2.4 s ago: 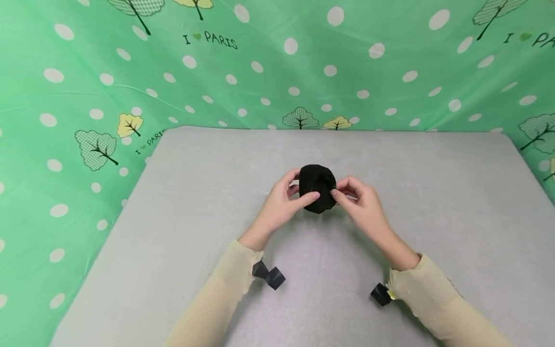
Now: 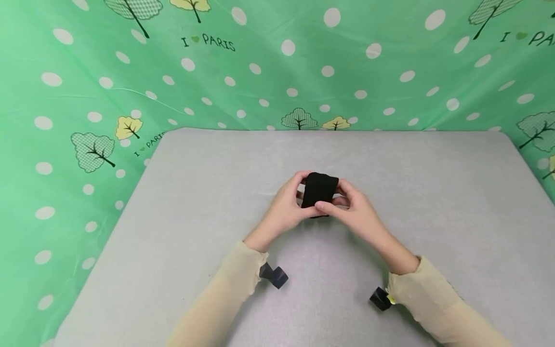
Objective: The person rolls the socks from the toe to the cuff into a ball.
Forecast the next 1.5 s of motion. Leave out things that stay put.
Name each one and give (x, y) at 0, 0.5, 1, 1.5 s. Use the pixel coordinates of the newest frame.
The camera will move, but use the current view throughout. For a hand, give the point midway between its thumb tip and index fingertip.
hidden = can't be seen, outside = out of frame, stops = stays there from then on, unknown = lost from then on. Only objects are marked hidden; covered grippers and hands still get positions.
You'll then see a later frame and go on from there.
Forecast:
black rolled sock ball: (319, 194) (322, 185) (323, 173) (322, 176)
left hand: (319, 191) (322, 184) (319, 173) (317, 178)
right hand: (319, 194) (325, 178) (327, 163) (330, 168)

